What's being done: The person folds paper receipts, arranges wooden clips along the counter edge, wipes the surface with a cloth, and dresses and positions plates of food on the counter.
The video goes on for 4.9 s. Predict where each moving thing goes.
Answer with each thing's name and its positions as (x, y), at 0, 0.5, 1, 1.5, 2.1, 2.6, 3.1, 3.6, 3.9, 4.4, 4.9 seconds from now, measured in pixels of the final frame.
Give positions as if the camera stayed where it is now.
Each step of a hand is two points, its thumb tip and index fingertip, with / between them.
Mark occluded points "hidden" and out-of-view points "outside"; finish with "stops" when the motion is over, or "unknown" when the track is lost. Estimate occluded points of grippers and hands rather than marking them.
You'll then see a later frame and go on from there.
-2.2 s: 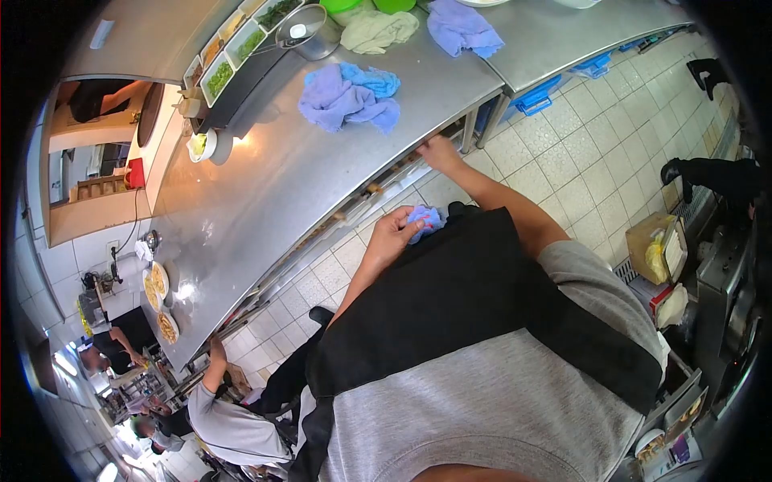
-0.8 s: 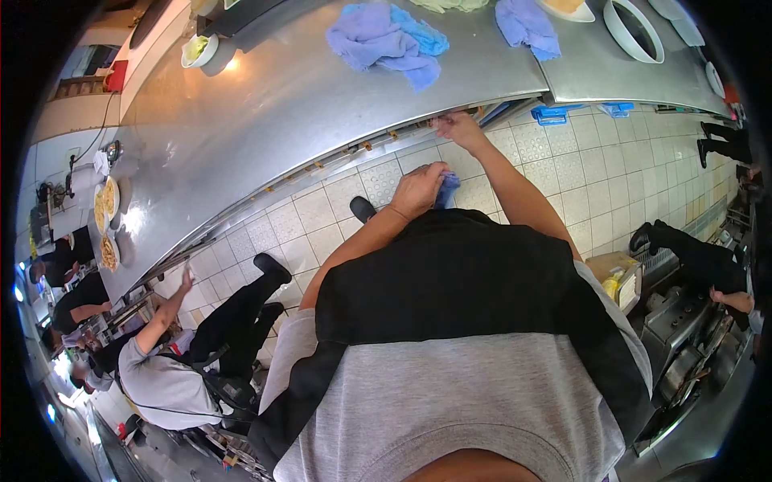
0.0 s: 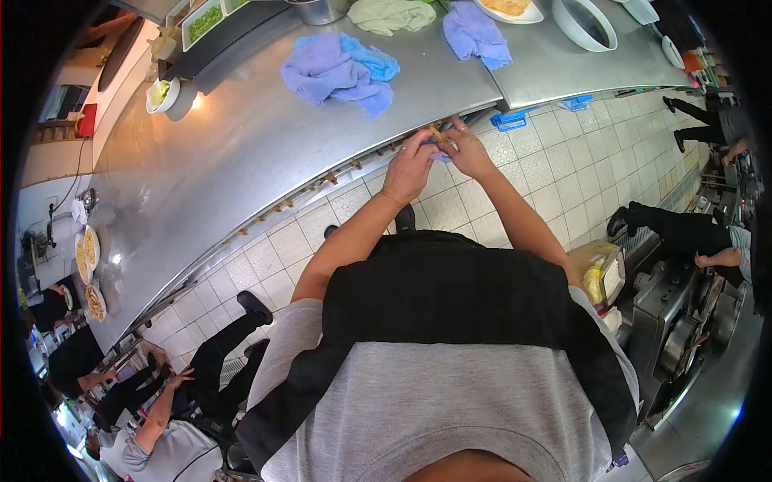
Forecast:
small lavender cloth: (439, 151) (415, 194) (451, 135) (427, 161) (428, 146) (407, 149) (407, 149) hidden hidden hidden hidden
wooden clip: (438, 136) (414, 146) (450, 188) (439, 149) (441, 128) hidden hidden hidden hidden hidden hidden
left hand: (433, 162)/(435, 152) (417, 178)/(420, 167) (434, 136)/(438, 126) (424, 118)/(422, 120) (423, 119)/(419, 114) (447, 128)/(441, 123) (318, 251)/(317, 238) (182, 269)/(171, 259) (125, 296)/(122, 295) (106, 316)/(107, 315) (110, 319)/(111, 316)
right hand: (443, 143)/(442, 133) (420, 156)/(422, 150) (456, 197)/(459, 191) (440, 161)/(441, 148) (431, 129)/(429, 132) (455, 116)/(453, 109) (407, 196)/(398, 190) (187, 205)/(175, 194) (174, 189)/(165, 179) (188, 170)/(178, 158) (179, 175)/(169, 164)

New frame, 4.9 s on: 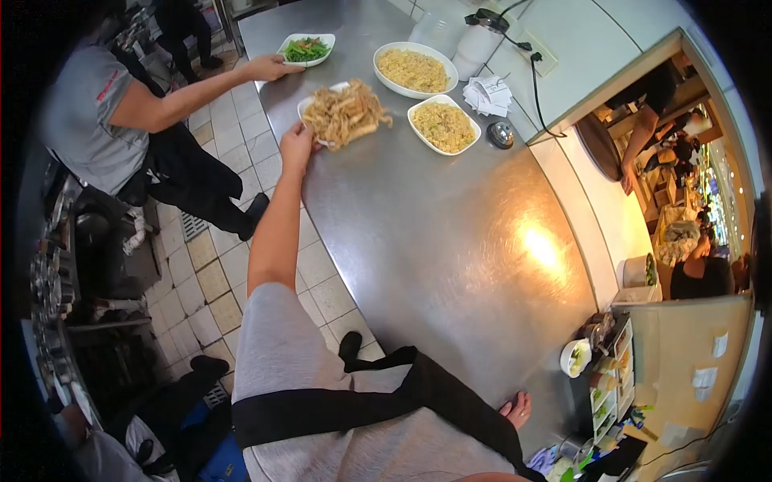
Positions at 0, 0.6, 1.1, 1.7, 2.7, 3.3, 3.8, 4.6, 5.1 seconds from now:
white plate of fried food: (341, 114) (485, 367) (526, 441) (532, 463) stops
white plate of green vegetables: (306, 49) (306, 49) (306, 49) (496, 281) (554, 431) (543, 450) outside (527, 367) (538, 369)
large lavender cloth: (543, 459) (543, 459) (543, 459) (543, 459) (543, 459) (540, 474) outside outside outside
left hand: (311, 126)/(312, 122) (461, 370)/(471, 348) (448, 337)/(428, 306) (501, 342)/(500, 332) (541, 448)/(546, 438) (532, 453)/(542, 442) (532, 477)/(538, 470) (502, 373)/(507, 361) (499, 382)/(500, 374)
right hand: (510, 403)/(523, 393) (520, 416)/(526, 408) (538, 473)/(538, 464) (552, 479)/(557, 473) outside/(559, 480) (545, 476)/(548, 475) outside outside/(536, 479) (556, 450)/(560, 443)

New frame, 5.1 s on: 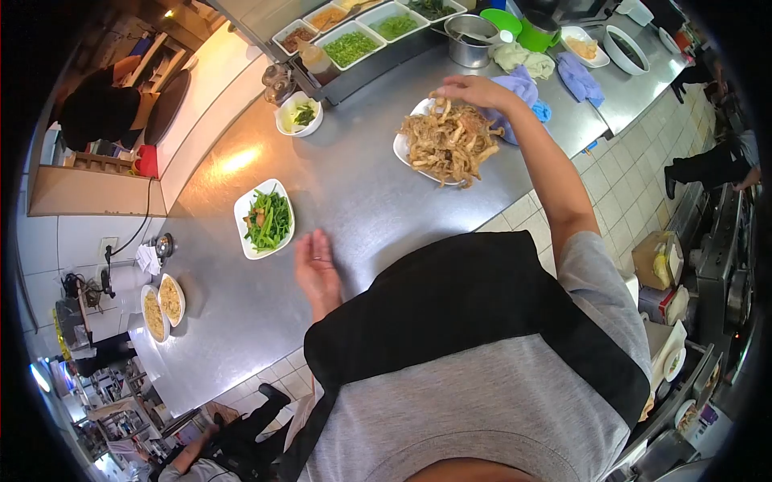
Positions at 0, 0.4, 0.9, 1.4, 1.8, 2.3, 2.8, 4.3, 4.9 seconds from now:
large lavender cloth: (516, 94) (516, 94) (516, 94) (516, 94) (516, 94) (516, 94) (516, 94) (514, 103) (560, 132)
left hand: (304, 243)/(304, 235) (397, 205)/(390, 187) (449, 184)/(412, 133) (434, 172)/(410, 104) (429, 167)/(403, 113) (429, 169)/(402, 112) (425, 164)/(395, 111) (370, 159)/(346, 132) (481, 195)/(479, 189)
right hand: (441, 94)/(444, 80) (440, 103)/(429, 81) (455, 124)/(460, 117) (482, 178)/(484, 113) (448, 156)/(457, 107) (481, 155)/(487, 136) (478, 149)/(480, 135) (511, 105)/(510, 92) (560, 101)/(554, 99)

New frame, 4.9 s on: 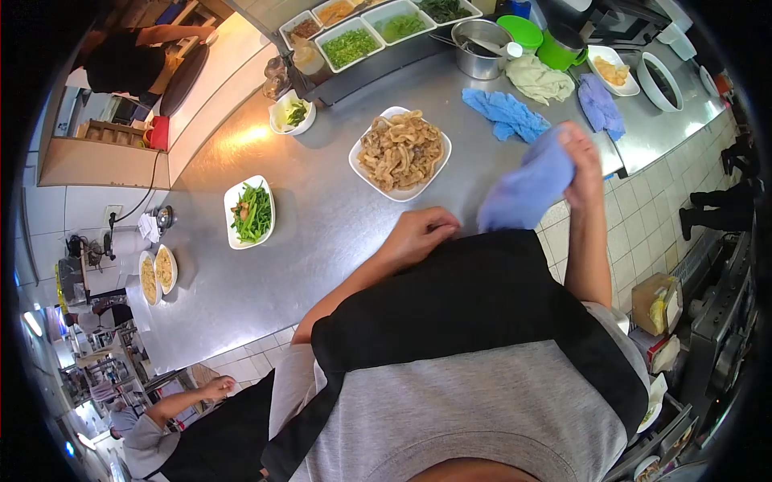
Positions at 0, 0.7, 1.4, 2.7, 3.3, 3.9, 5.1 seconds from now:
white plate of fried food: (399, 153) (392, 161) (339, 175) (365, 176) (338, 161) stops
large lavender cloth: (528, 187) (440, 123) (463, 196) (510, 154) (593, 145) (570, 262) (522, 125)
bright blue cloth: (507, 114) (507, 114) (507, 114) (507, 114) (507, 114) (545, 248) (464, 126)
left hand: (451, 226)/(452, 218) (373, 201)/(376, 185) (336, 220)/(338, 204) (364, 217)/(361, 200) (478, 208)/(479, 187) (542, 238)/(553, 234) (480, 140)/(485, 124)
right hand: (558, 136)/(551, 132) (415, 115)/(406, 108) (468, 209)/(455, 209) (490, 184)/(485, 170) (581, 129)/(582, 110) (576, 245)/(572, 233) (513, 143)/(508, 125)

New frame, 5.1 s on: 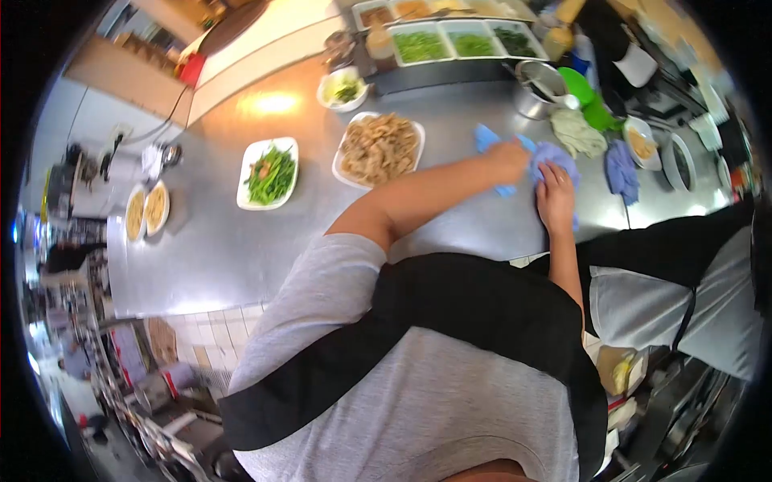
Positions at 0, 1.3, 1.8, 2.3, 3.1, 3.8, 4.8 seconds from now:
white plate of green vegetables: (268, 174) (268, 174) (275, 192) (270, 207) (264, 198) stops
bright blue cloth: (501, 154) (534, 150) stops
sauce squeeze bottle: (380, 43) (380, 43) (380, 43) (378, 36) (254, 181) (343, 19) (383, 47)
left hand: (514, 171)/(521, 158) (241, 214)/(240, 207) (249, 215)/(250, 198) (245, 226)/(245, 206) (242, 222)/(244, 206) stops
right hand: (543, 182)/(543, 165) (422, 154)/(421, 139) (410, 93)/(418, 79) (368, 43)/(394, 32) (268, 185)/(263, 173) (327, 37)/(355, 8) (434, 153)/(439, 156)

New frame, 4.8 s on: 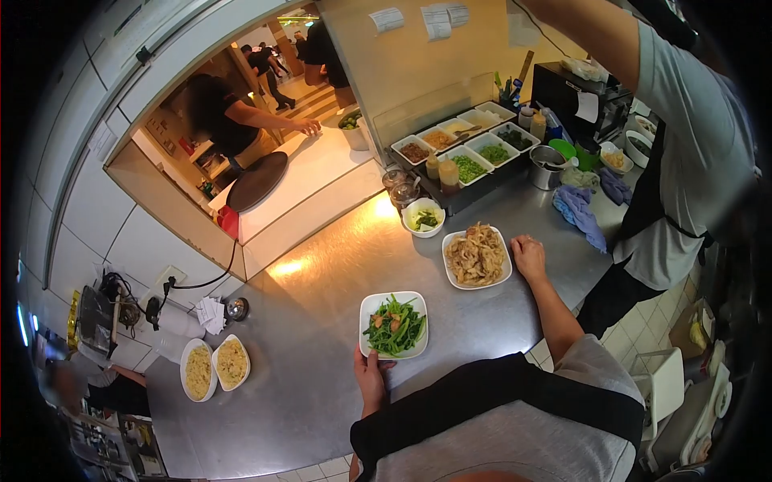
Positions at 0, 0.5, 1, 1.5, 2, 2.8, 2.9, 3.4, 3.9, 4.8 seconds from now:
white plate of fried food: (476, 257) (476, 257) (476, 257) (476, 257) (468, 260) (342, 246) (336, 238) (323, 217) stops
white plate of green vegetables: (393, 325) (394, 325) (394, 325) (394, 326) (392, 328) (295, 286) (293, 277) (282, 243) stops
left hand: (372, 350)/(367, 337) (377, 351)/(371, 339) (376, 351)/(371, 340) (376, 352)/(370, 339) (373, 353)/(368, 340) (291, 307)/(286, 304) (289, 298)/(283, 295) (295, 288)/(291, 284) (414, 437)/(412, 430) (465, 414)/(454, 420)
right hand: (514, 242)/(516, 244) (513, 242)/(516, 244) (513, 242)/(516, 243) (513, 240)/(514, 242) (500, 266)/(498, 242) (367, 237)/(368, 235) (359, 229)/(361, 227) (383, 249)/(377, 244) (531, 314)/(527, 300) (517, 388)/(515, 373)

